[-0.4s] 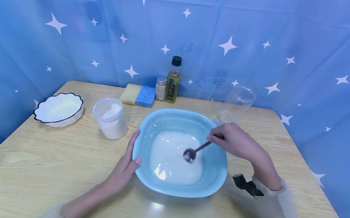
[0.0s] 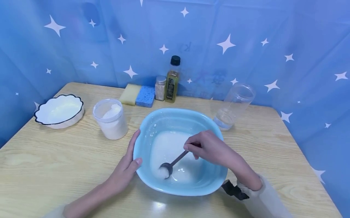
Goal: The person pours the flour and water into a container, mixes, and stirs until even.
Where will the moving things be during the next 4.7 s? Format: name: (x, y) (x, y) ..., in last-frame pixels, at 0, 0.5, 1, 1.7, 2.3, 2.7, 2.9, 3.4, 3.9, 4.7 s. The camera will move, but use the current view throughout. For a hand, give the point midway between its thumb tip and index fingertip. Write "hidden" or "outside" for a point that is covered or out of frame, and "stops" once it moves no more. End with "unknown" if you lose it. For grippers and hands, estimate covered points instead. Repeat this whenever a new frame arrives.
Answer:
dark long-handled spoon: (175, 162) (183, 168) (175, 155) (184, 132) (202, 152) (184, 141) (197, 137) (183, 146) (190, 151) (201, 145)
right hand: (191, 151) (196, 161) (189, 151) (199, 130) (216, 143) (200, 135) (211, 132) (201, 138) (206, 142) (216, 138)

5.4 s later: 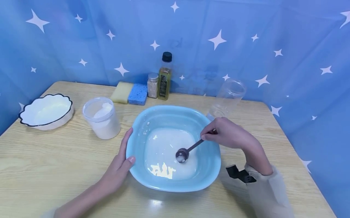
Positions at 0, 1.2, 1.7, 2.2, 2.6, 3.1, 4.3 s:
dark long-handled spoon: (191, 148) (191, 141) (165, 148) (172, 147) (192, 154) (187, 140) (172, 154)
right hand: (205, 139) (205, 136) (183, 142) (191, 141) (206, 147) (202, 138) (192, 149)

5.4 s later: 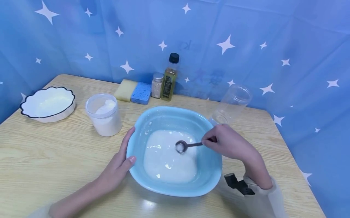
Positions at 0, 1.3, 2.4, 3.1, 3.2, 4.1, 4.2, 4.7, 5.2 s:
dark long-handled spoon: (191, 145) (195, 147) (187, 161) (197, 155) (187, 152) (199, 145) (200, 147) (185, 151) (191, 141)
right hand: (207, 146) (210, 148) (205, 156) (212, 151) (204, 149) (213, 146) (214, 146) (202, 150) (206, 143)

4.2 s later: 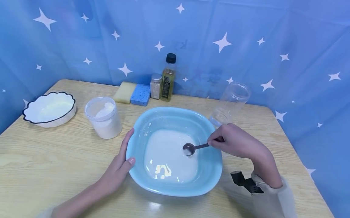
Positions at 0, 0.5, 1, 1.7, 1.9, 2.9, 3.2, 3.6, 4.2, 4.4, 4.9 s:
dark long-handled spoon: (199, 147) (184, 151) (189, 141) (177, 149) (188, 158) (203, 148) (180, 138) (192, 160) (172, 150) (166, 160) (191, 151)
right hand: (213, 145) (200, 150) (204, 142) (194, 149) (205, 152) (218, 146) (198, 141) (209, 153) (189, 150) (183, 156) (204, 149)

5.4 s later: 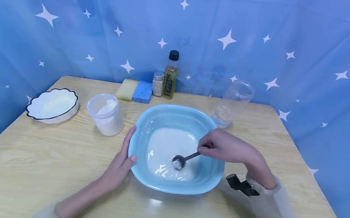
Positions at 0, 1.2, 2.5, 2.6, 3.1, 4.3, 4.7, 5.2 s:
dark long-handled spoon: (189, 157) (203, 146) (201, 138) (196, 136) (185, 149) (183, 164) (196, 135) (172, 158)
right hand: (207, 154) (219, 144) (217, 138) (212, 137) (206, 148) (203, 158) (212, 136) (193, 159)

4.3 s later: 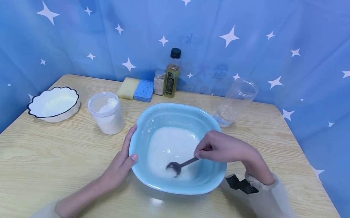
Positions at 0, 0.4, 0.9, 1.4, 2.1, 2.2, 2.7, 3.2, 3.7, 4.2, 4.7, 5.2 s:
dark long-handled spoon: (184, 164) (198, 134) (173, 158) (206, 153) (168, 157) (171, 165) (205, 149) (180, 143) (201, 159) (190, 138) (179, 156) (177, 152)
right hand: (204, 158) (214, 136) (194, 159) (227, 150) (187, 157) (192, 162) (223, 147) (199, 147) (218, 156) (205, 140) (200, 152) (192, 147)

